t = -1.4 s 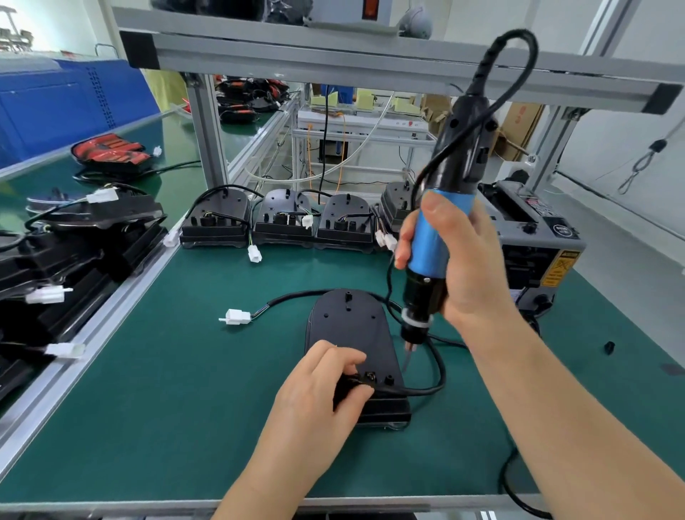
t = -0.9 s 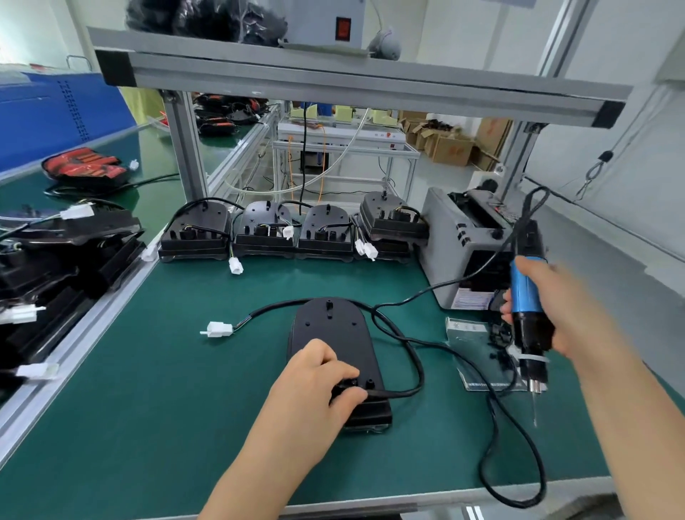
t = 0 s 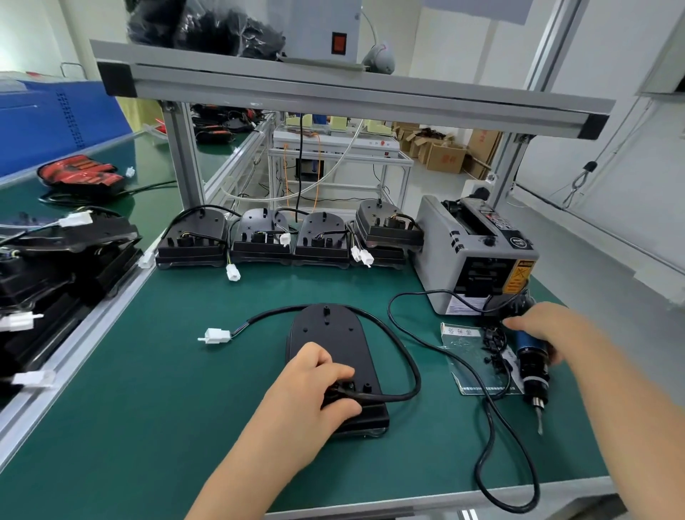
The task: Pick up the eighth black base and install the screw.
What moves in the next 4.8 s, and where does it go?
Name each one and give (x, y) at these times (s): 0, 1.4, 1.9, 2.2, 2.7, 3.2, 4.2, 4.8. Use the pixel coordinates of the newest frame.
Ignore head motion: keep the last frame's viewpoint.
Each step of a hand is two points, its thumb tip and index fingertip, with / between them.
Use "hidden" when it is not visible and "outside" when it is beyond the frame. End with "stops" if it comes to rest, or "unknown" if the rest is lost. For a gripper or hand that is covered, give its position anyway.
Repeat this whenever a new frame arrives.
black base with cable and white connector: (340, 359) (340, 359) (340, 358) (340, 358) (339, 358) (331, 367) (332, 374) (330, 374)
small piece of black tape: hidden hidden hidden (489, 272) (486, 276) (369, 312) (310, 358) (310, 358)
left hand: (364, 389)/(360, 352) (358, 380)/(359, 363) (358, 380)/(359, 362) (358, 379)/(359, 363) (358, 379)/(359, 363) (283, 335)/(300, 325) (289, 357)/(292, 323) (291, 358)/(301, 328)
right hand: (499, 323)/(530, 331) (489, 284)/(498, 287) (487, 276)/(488, 279) (488, 275)/(497, 279) (492, 278)/(502, 285) (367, 305)/(374, 312) (308, 352)/(314, 357) (307, 353)/(314, 356)

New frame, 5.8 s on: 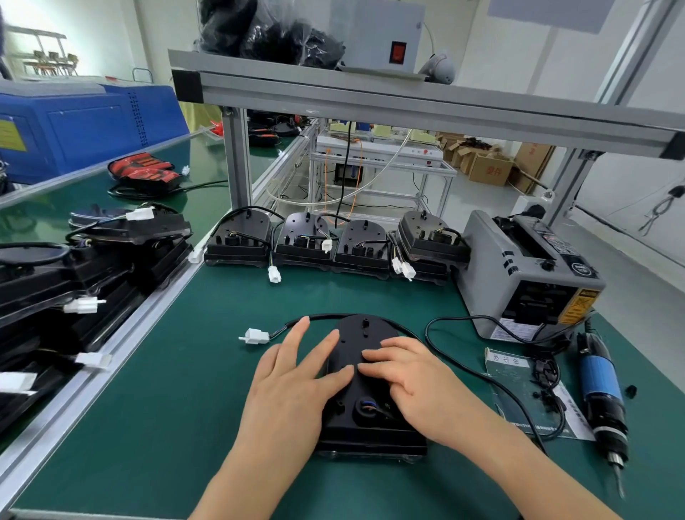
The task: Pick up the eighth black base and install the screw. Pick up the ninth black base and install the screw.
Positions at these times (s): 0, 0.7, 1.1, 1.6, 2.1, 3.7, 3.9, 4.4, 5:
black base with cable and white connector: (367, 388) (365, 387) (367, 386) (368, 386) (367, 377) (40, 179) (29, 186) (3, 205) outside
left hand: (305, 431)/(347, 391) (288, 320)/(300, 301) (280, 330)/(282, 329) (317, 368)/(313, 384) (334, 391)/(361, 396) (33, 203)/outside unknown
right hand: (393, 373)/(350, 353) (379, 394)/(360, 377) (397, 414)/(387, 384) (403, 409)/(407, 381) (405, 394)/(401, 364) (288, 375)/(285, 330) (307, 393)/(304, 352) (312, 399)/(309, 359) (312, 396)/(311, 354)

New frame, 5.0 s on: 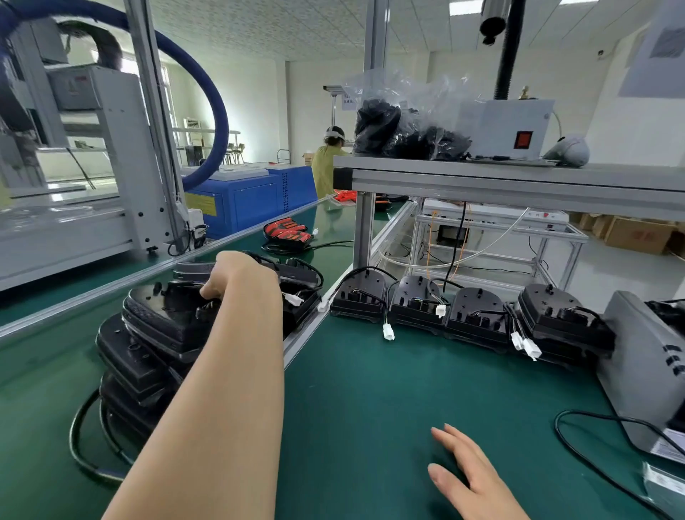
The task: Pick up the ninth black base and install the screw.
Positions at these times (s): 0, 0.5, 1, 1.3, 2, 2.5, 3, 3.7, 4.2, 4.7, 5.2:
black base with cable and white connector: (199, 273) (256, 270) (263, 281) stops
black base with cable and white connector: (564, 317) (564, 317) (564, 317) (564, 317) (569, 315) (526, 312) (481, 437) (489, 477) (502, 470) (500, 474) (504, 470)
left hand: (252, 304)/(247, 295) (246, 288)/(231, 287) (374, 299)/(379, 297) (517, 324)/(520, 329) (552, 311)/(546, 318) (488, 309)/(491, 316) (435, 436)/(434, 450) (439, 484)/(424, 492) (515, 519)/(524, 481) outside outside
right hand: (427, 461)/(426, 417) (433, 466)/(431, 426) (496, 456)/(497, 418) (505, 448)/(511, 411) (508, 456)/(504, 420) (512, 459)/(512, 430) (520, 468)/(510, 443) (519, 452)/(508, 467) (489, 443)/(494, 450) (524, 507)/outside (523, 507)/outside

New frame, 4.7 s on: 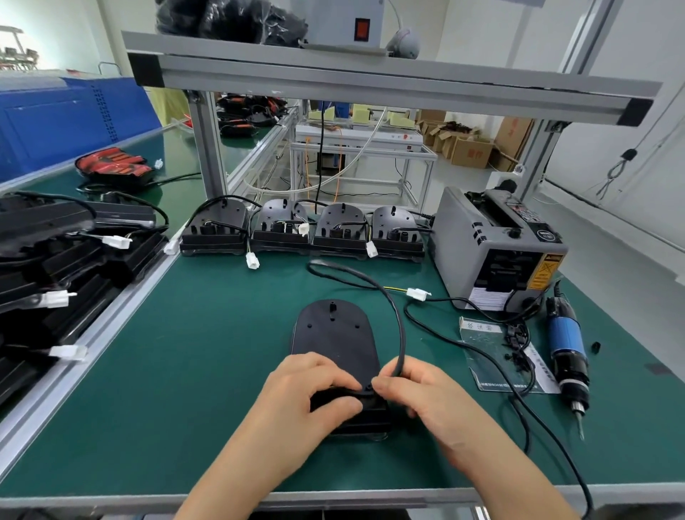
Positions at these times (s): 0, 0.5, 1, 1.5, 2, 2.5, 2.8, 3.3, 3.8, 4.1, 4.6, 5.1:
black base with cable and white connector: (338, 361) (344, 357) (345, 358) (345, 359) (345, 359) (341, 358) (344, 348) (348, 352) (348, 352) (339, 358) (331, 356) (331, 356)
small black cable clip: hidden hidden hidden hidden (500, 313) (403, 339) (381, 348) (372, 347) (371, 367) (367, 383) (351, 381) (352, 384)
left hand: (359, 401)/(366, 393) (339, 404)/(357, 398) (341, 406)/(358, 404) (341, 404)/(358, 404) (342, 404)/(356, 400) (345, 400)/(357, 402) (360, 361)/(354, 381) (367, 349)/(360, 351) (366, 363)/(365, 370) (349, 389)/(343, 379) (337, 386)/(340, 387) (336, 381)/(338, 383)
right hand: (371, 380)/(378, 390) (370, 380)/(381, 387) (524, 327)/(517, 330) (514, 326)/(518, 330) (511, 300)/(497, 303) (406, 342)/(399, 334) (384, 347)/(372, 342) (376, 354)/(366, 346) (370, 371)/(367, 379) (366, 375)/(365, 382) (348, 390)/(356, 391) (354, 385)/(363, 389)

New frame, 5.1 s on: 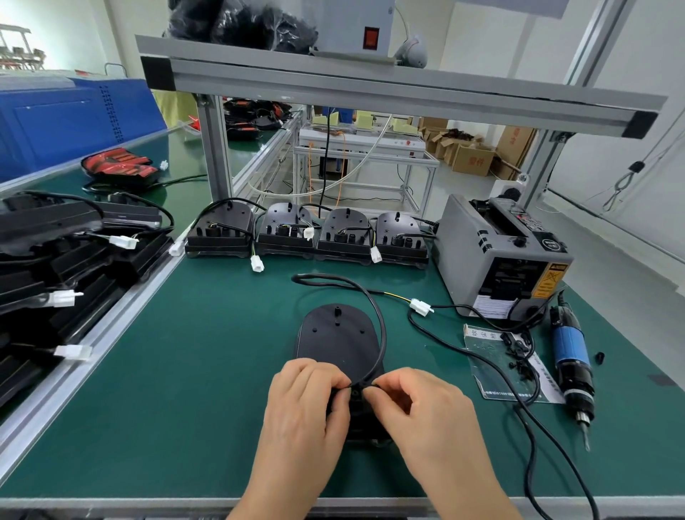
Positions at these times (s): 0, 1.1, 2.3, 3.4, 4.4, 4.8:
black base with cable and white connector: (341, 361) (339, 364) (339, 363) (357, 362) (349, 363) (346, 362)
left hand: (342, 386)/(344, 389) (341, 392)/(347, 378) (362, 402)/(361, 392) (348, 395)/(352, 397) (347, 399)/(352, 401) (345, 400)/(352, 402)
right hand: (360, 390)/(369, 395) (373, 386)/(371, 384) (365, 392)/(363, 386) (464, 344)/(460, 349) (504, 340)/(505, 353) (364, 369)/(370, 373)

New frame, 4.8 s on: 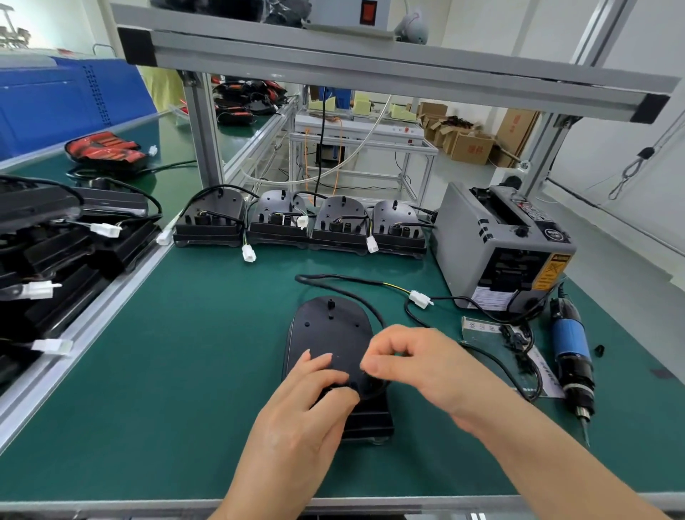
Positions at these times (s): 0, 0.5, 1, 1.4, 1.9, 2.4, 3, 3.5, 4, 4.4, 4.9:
left hand: (339, 397)/(346, 399) (332, 413)/(350, 399) (331, 410)/(346, 401) (339, 405)/(349, 404) (325, 403)/(341, 396) (349, 405)/(341, 391) (357, 397)/(354, 392) (352, 398)/(352, 395) stops
right hand: (358, 365)/(365, 370) (351, 375)/(356, 380) (347, 375)/(353, 381) (346, 383)/(348, 381) (349, 384)/(346, 389) (350, 387)/(346, 393) (355, 388)/(356, 389) (357, 390)/(362, 390) (361, 395)/(372, 400) (365, 389)/(371, 391) (367, 385)/(371, 394)

